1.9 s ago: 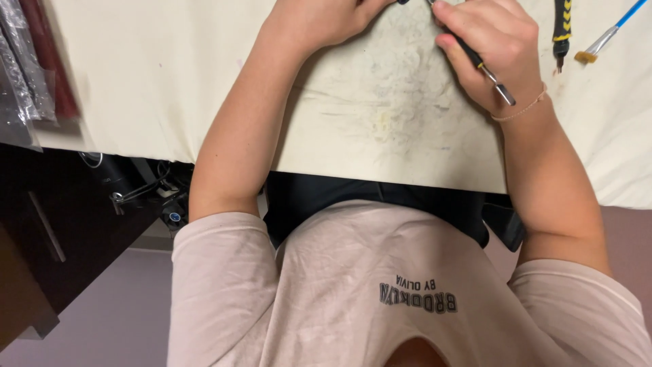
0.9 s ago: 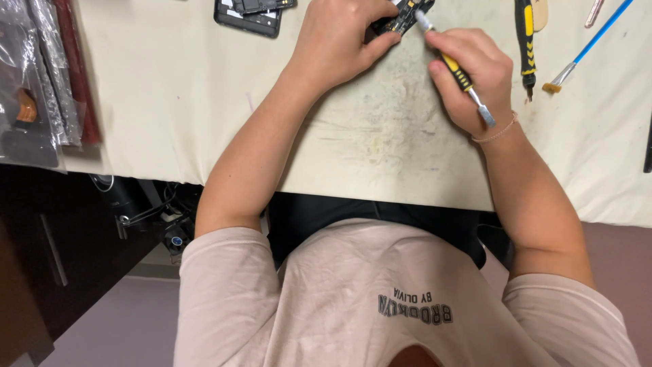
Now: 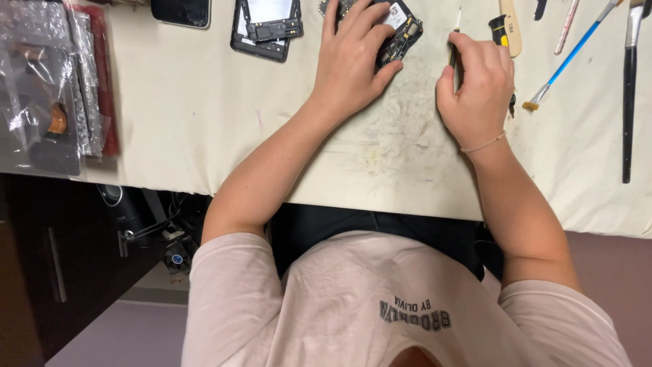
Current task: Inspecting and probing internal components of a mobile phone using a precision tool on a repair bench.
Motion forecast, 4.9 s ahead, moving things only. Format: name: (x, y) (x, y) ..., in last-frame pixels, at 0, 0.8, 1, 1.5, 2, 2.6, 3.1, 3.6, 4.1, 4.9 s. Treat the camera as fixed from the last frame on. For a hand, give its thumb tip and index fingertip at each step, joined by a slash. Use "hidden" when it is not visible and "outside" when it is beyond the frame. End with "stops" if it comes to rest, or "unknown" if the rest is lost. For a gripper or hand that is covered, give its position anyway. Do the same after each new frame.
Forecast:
yellow and black metal pry tool: (455, 61) (467, 62) (468, 62) (467, 63) (467, 62) (467, 63) (467, 64) (474, 62) (478, 53) (478, 53)
black phone chassis with white label: (385, 15) (377, 13) (377, 14) (377, 14) (375, 12) (372, 12) (373, 13) (377, 10) (359, 8) (359, 8)
small black and gold circuit board: (404, 40) (404, 40) (404, 40) (404, 40) (404, 40) (398, 42) (396, 37) (396, 46) (414, 72) (434, 90)
left hand: (401, 67)/(390, 41) (378, 65)/(378, 52) (379, 65)/(379, 51) (380, 64)/(381, 51) (382, 64)/(381, 55) (385, 60)/(377, 59) (381, 45)/(379, 49) (386, 33)/(378, 50) (417, 70)/(409, 67) (435, 116)/(444, 51)
right hand: (450, 68)/(453, 37) (472, 77)/(466, 41) (470, 77)/(465, 41) (469, 77)/(464, 41) (470, 77)/(464, 40) (470, 77)/(464, 41) (463, 71)/(464, 39) (464, 58)/(469, 37) (419, 82)/(422, 83) (425, 99)/(420, 98)

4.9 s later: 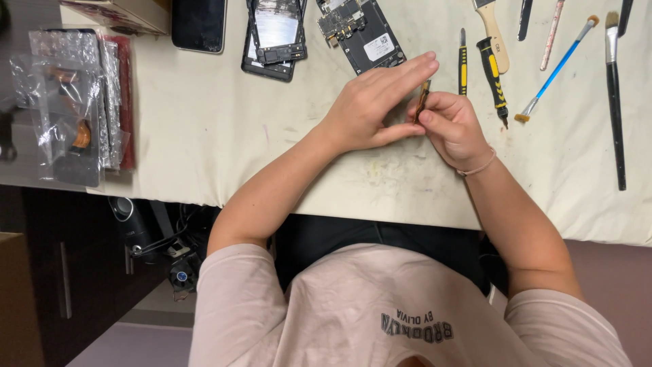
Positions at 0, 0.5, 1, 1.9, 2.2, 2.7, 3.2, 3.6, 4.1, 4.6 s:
small black and gold circuit board: (422, 102) (385, 66) (357, 51) (366, 44) (366, 43) (367, 64) (359, 74) (358, 74) (359, 76) (336, 49)
small brush with pink and silver handle: (554, 25) (554, 25) (561, 38) (449, 95) (447, 100) (432, 103) (397, 106) (390, 106) (388, 108) (409, 95)
left hand: (428, 128)/(432, 69) (393, 85)/(388, 35) (324, 26)/(380, 23) (355, 34)/(380, 18) (357, 36)/(380, 20) (347, 38)/(394, 34) (322, 37)/(392, 41) (317, 37)/(383, 51) (321, 40)/(382, 57) (356, 31)/(339, 47)
right hand: (418, 114)/(414, 113) (517, 67)/(484, 89) (550, 48)/(555, 46) (468, 82)/(465, 82) (439, 70)/(434, 63) (451, 116)/(430, 89) (412, 119)/(406, 103) (410, 115)/(407, 106) (409, 118)/(405, 109) (424, 115)/(418, 94)

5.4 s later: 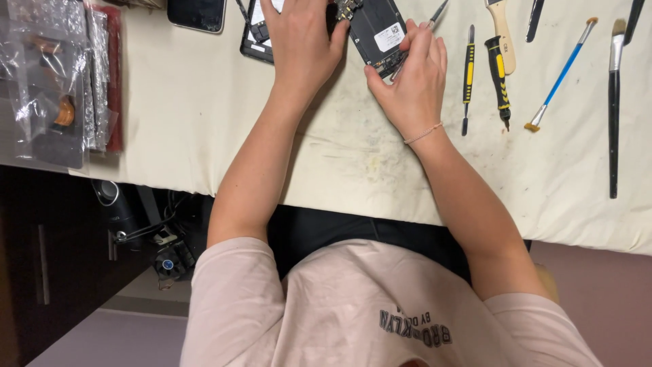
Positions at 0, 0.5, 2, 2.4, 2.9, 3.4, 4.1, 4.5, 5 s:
black phone chassis with white label: (377, 20) (407, 22) (345, 58) (347, 59) (348, 60) (369, 78) (370, 83) (369, 82) (375, 87)
phone motherboard: (345, 10) (324, 7) hidden hidden hidden (309, 34) stops
small brush with pink and silver handle: (418, 43) (474, 25) (419, 72) (413, 77) (405, 85) (407, 90) (409, 86) (412, 88) (429, 99)
left hand: (342, 21)/(332, 4) (315, 18)/outside outside/(364, 9) (303, 3)/(366, 12) (306, 4)/(370, 14) (348, 29)/(394, 22) (345, 32)/(404, 42) (347, 33)/(407, 41) (360, 45)/(414, 37)
right hand: (370, 68)/(404, 52) (407, 62)/(445, 45) (363, 127)/(397, 62) (366, 133)/(387, 71) (373, 142)/(381, 80) (420, 123)/(410, 85) (412, 105)/(411, 82) (418, 106)/(414, 89) (422, 90)/(419, 70)

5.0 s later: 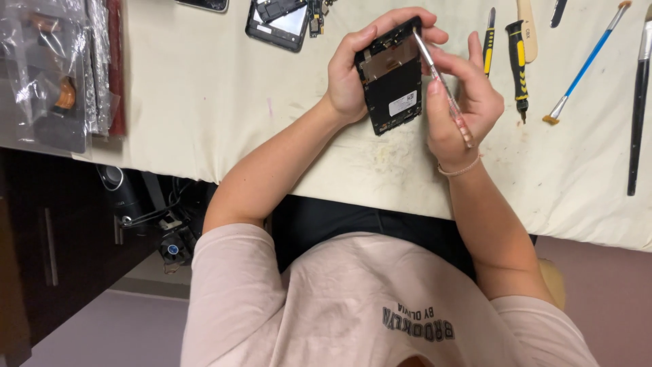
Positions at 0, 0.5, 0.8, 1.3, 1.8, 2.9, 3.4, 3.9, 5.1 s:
left hand: (372, 28)/(431, 20) (371, 29)/(430, 22) (372, 28)/(427, 23) (372, 31)/(429, 26) (374, 34)/(429, 29) (379, 42)/(431, 34) stops
right hand: (437, 79)/(435, 57) (433, 82)/(429, 61) (433, 82)/(430, 60) (440, 81)/(438, 59) (439, 79)/(438, 59) (433, 82)/(431, 65) (439, 82)/(435, 65) (439, 85)/(434, 68) (431, 93)/(425, 76)

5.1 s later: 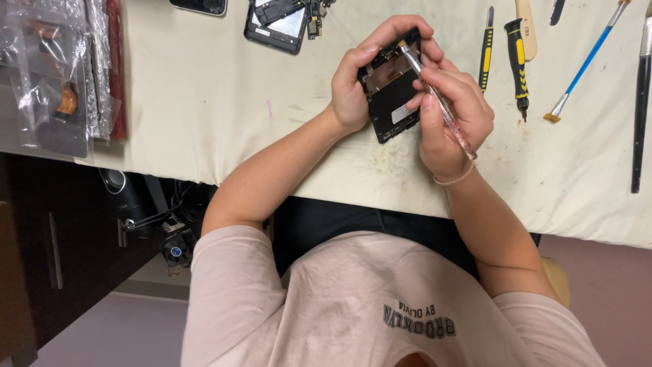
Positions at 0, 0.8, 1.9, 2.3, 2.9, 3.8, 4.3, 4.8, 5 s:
small brush with pink and silver handle: (438, 100) (429, 102) (422, 110) (414, 115) (419, 110) (406, 116) (399, 122) (399, 125) (404, 121)
left hand: (375, 44)/(426, 36) (375, 44)/(426, 32) (372, 39)/(424, 31) (370, 37)/(423, 32) (375, 43)/(423, 33) (375, 28)/(428, 30) (383, 36)/(426, 33) stops
right hand: (429, 94)/(423, 76) (420, 97)/(414, 81) (416, 102)/(406, 88) (406, 107)/(398, 92) (409, 108)/(403, 88) (401, 112)/(392, 96) (396, 115)/(387, 102) (396, 120)/(385, 109) (400, 116)/(389, 104)

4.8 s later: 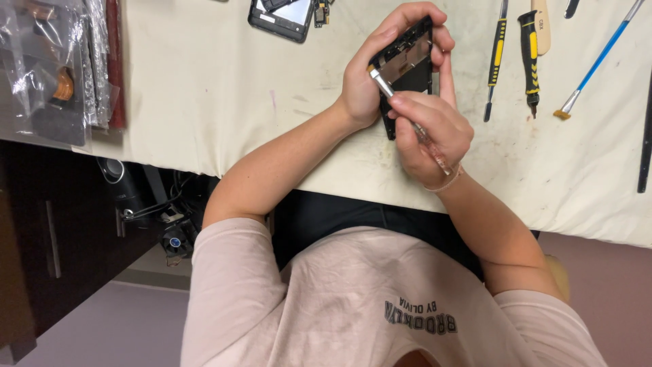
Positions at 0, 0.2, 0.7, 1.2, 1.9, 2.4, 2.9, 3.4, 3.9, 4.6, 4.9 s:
black phone chassis with white label: (403, 77) (402, 77) (400, 78) (400, 75) (400, 78) (398, 79) (396, 80) (397, 79) (395, 77) (393, 66) (394, 68)
small brush with pink and silver handle: (409, 118) (415, 114) (411, 117) (416, 107) (411, 107) (415, 115) (415, 117) (416, 116) (416, 111) (405, 105) (416, 98)
left hand: (397, 27)/(439, 20) (395, 26)/(438, 20) (392, 26)/(432, 21) (397, 17)/(440, 15) (400, 13)/(442, 26) (398, 11)/(440, 25) (399, 13)/(436, 25) (398, 12)/(437, 24) (396, 12)/(434, 22) (381, 9)/(425, 12) (382, 9)/(426, 14)
right hand: (406, 113)/(395, 102) (410, 109)/(399, 96) (407, 109)/(396, 98) (409, 101)/(399, 89) (402, 98)/(394, 91) (405, 102)/(396, 96) (404, 106)/(396, 103) (407, 106)/(400, 103) (406, 102)/(401, 95) (400, 98)/(391, 87) (406, 90)/(399, 81)

